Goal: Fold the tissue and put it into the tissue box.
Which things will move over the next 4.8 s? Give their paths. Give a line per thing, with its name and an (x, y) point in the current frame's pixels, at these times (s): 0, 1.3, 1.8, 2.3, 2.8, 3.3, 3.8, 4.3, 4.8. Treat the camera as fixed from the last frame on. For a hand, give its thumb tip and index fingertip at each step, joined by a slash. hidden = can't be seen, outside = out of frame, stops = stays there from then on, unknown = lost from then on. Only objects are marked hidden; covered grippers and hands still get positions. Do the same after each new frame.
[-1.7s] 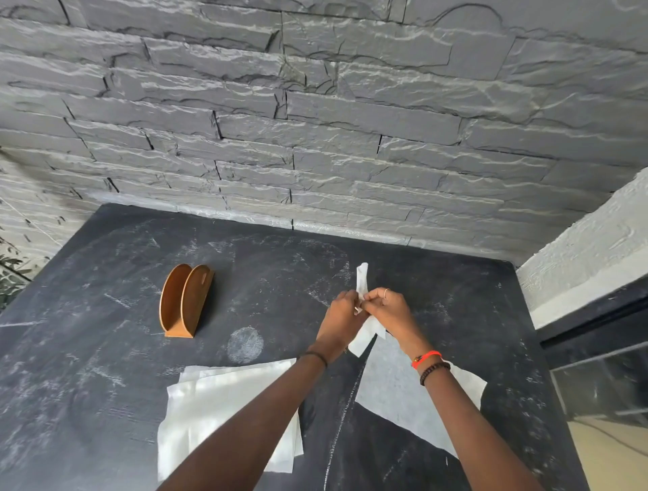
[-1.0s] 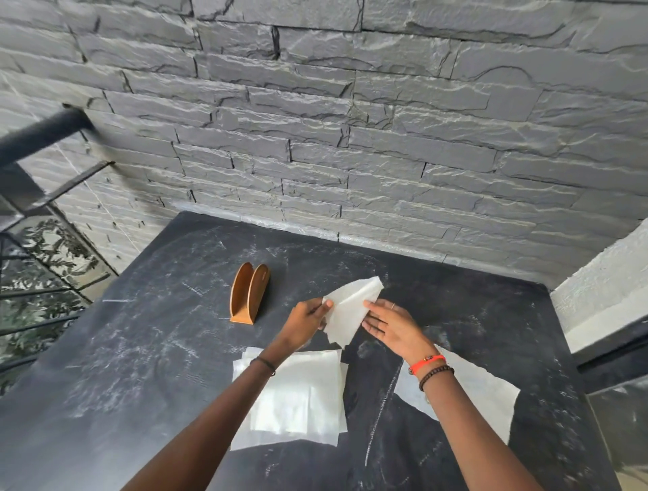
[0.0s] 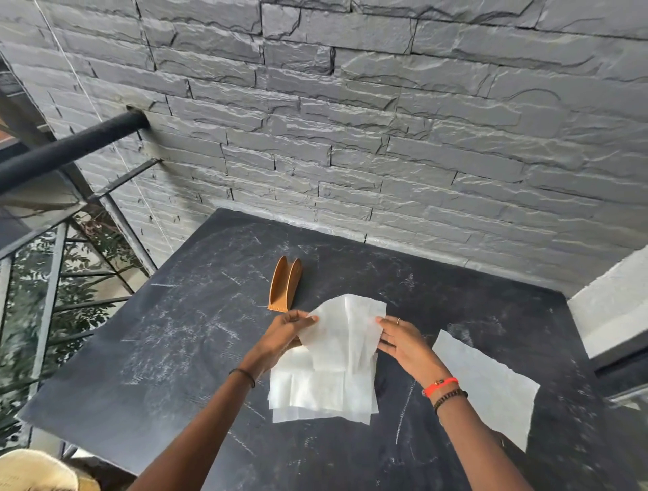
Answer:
white tissue sheet: (344, 331) (327, 370) (331, 370) (331, 370) (331, 370) (331, 370) hidden hidden hidden
white tissue sheet: (486, 387) (486, 387) (486, 387) (485, 383) (488, 380) (443, 342) (337, 356) (324, 372) (325, 373)
left hand: (318, 319)/(315, 320) (305, 363)/(294, 343) (338, 343)/(334, 345) (434, 354)/(424, 346) (444, 360)/(443, 363) (405, 323)/(409, 313) (295, 355)/(304, 344) (287, 371)/(268, 365) (294, 368)/(281, 375)
right hand: (376, 319)/(370, 318) (362, 357)/(369, 354) (462, 363)/(458, 362) (516, 400)/(536, 407) (523, 389)/(525, 390) (468, 339)/(475, 324) (367, 349)/(373, 329) (361, 367)/(368, 350) (330, 368)/(324, 359)

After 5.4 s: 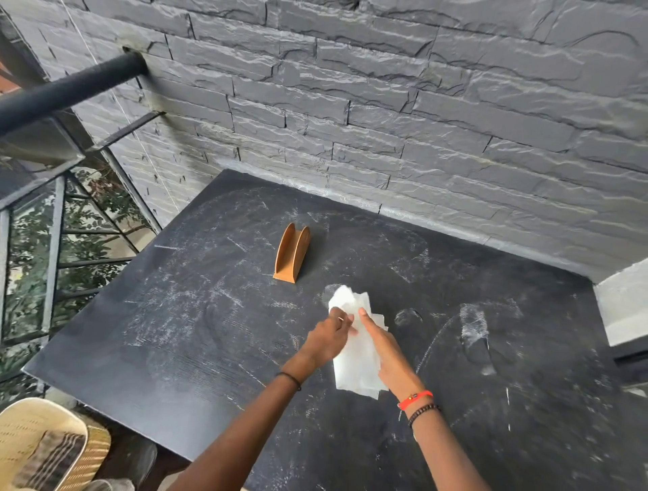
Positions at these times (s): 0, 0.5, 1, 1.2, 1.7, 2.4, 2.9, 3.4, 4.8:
stack of white tissues: (357, 346) (366, 347) (374, 351) (372, 341) (349, 305) (299, 230) (290, 230) (286, 233) (241, 251)
wooden tissue holder: (292, 253) (292, 253) (292, 253) (292, 253) (292, 253) (292, 253) (292, 253) (292, 253) (240, 267)
left hand: (353, 316)/(347, 322) (332, 332)/(330, 329) (372, 338)/(356, 343) (378, 326)/(366, 328) (347, 294)/(335, 290) (275, 244)/(274, 240) (287, 243)/(284, 242) (280, 240)/(284, 243) (216, 284)/(232, 259)
right hand: (354, 311)/(347, 323) (385, 348)/(385, 341) (387, 356)/(392, 353) (390, 332)/(405, 331) (354, 305)/(354, 297) (303, 234)/(307, 227) (301, 227)/(300, 221) (299, 224)/(297, 225) (256, 250)/(245, 255)

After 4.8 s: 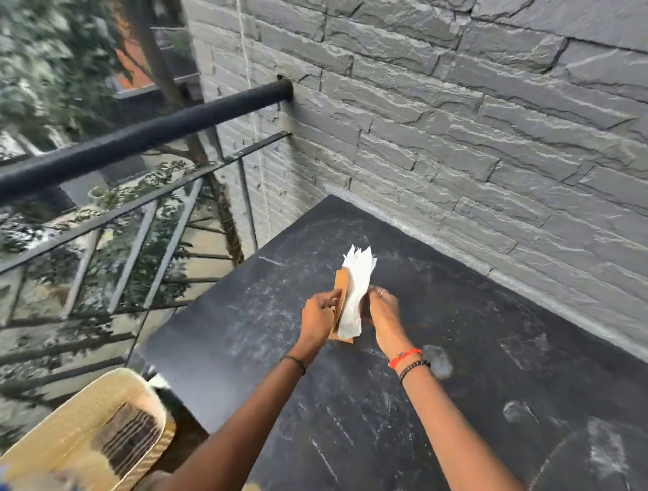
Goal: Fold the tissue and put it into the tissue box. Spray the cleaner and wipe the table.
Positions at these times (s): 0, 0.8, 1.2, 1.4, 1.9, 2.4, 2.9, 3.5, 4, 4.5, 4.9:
stack of white tissues: (355, 292) (170, 421) (142, 476) (170, 486) (201, 452) (186, 455) stops
wooden tissue holder: (346, 305) (163, 432) (138, 485) outside (198, 460) (188, 463) (187, 465) stops
left hand: (324, 319)/(341, 295) outside/(149, 444) outside outside outside/(198, 487) outside/(183, 473) outside/(168, 478) outside outside (20, 482)/outside (32, 465)/(26, 455)
right hand: (366, 292)/(357, 295) (177, 428)/(176, 443) (146, 487)/outside (173, 488)/(167, 490) (205, 455)/(199, 463) (190, 450)/(190, 449) (187, 456)/(192, 446) (160, 470)/(155, 463) (116, 428)/(119, 420) (100, 449)/(136, 424) (109, 449)/(131, 430)

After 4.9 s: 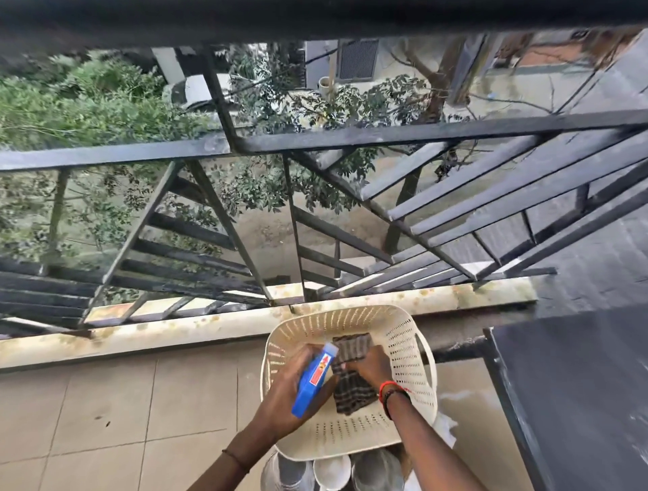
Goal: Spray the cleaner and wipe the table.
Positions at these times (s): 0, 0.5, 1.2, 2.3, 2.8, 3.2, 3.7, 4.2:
clear spray bottle with blue nozzle: (309, 390) (318, 375) (576, 393) outside outside outside outside outside
checked cloth: (353, 375) (355, 375) outside outside outside outside outside outside
left hand: (336, 374)/(332, 356) (347, 356)/(342, 333) outside outside outside outside outside outside
right hand: (344, 368)/(360, 359) (343, 363)/(348, 354) outside/(610, 415) outside outside outside outside outside

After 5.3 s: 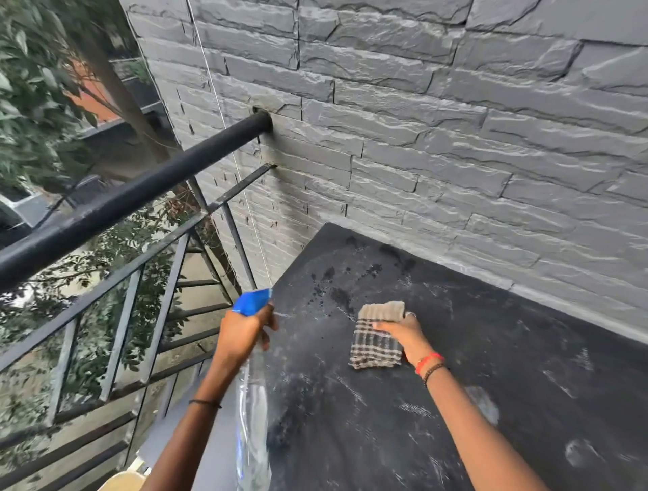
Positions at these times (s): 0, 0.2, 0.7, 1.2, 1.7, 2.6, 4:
clear spray bottle with blue nozzle: (252, 397) (243, 371) (242, 345) (241, 331) (248, 317) (284, 296) (264, 280)
checked cloth: (377, 335) (368, 333) (325, 322) (294, 290) (324, 260) (341, 280) (327, 239)
left hand: (268, 307)/(270, 318) (262, 287)/(263, 301) (258, 268)/(257, 280) (256, 262)/(254, 268) (266, 258)/(265, 262) (302, 239)/(301, 248) (281, 229)/(279, 241)
right hand: (371, 328)/(383, 319) (375, 322)/(378, 307) (313, 336)/(318, 318) (277, 296)/(285, 276) (309, 256)/(316, 249) (327, 287)/(334, 272) (318, 243)/(322, 228)

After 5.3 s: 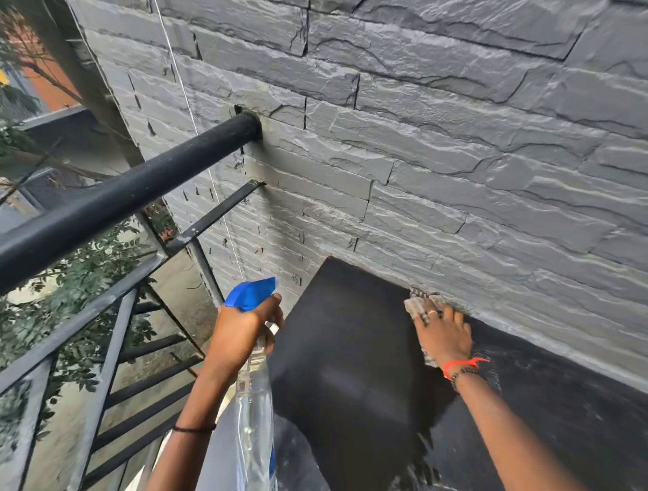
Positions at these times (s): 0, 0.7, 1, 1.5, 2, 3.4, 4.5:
clear spray bottle with blue nozzle: (254, 395) (242, 472) outside outside outside outside outside
checked cloth: (429, 324) (397, 406) (356, 359) (379, 414) (377, 395) (371, 418) outside
left hand: (277, 296)/(274, 308) (273, 346)/(271, 368) (262, 372)/(258, 388) (233, 459)/(234, 464) outside outside outside
right hand: (419, 314)/(429, 305) (396, 438)/(381, 415) (352, 381)/(341, 356) (376, 451)/(367, 429) (365, 417)/(358, 390) (369, 436)/(354, 394) outside/(316, 476)

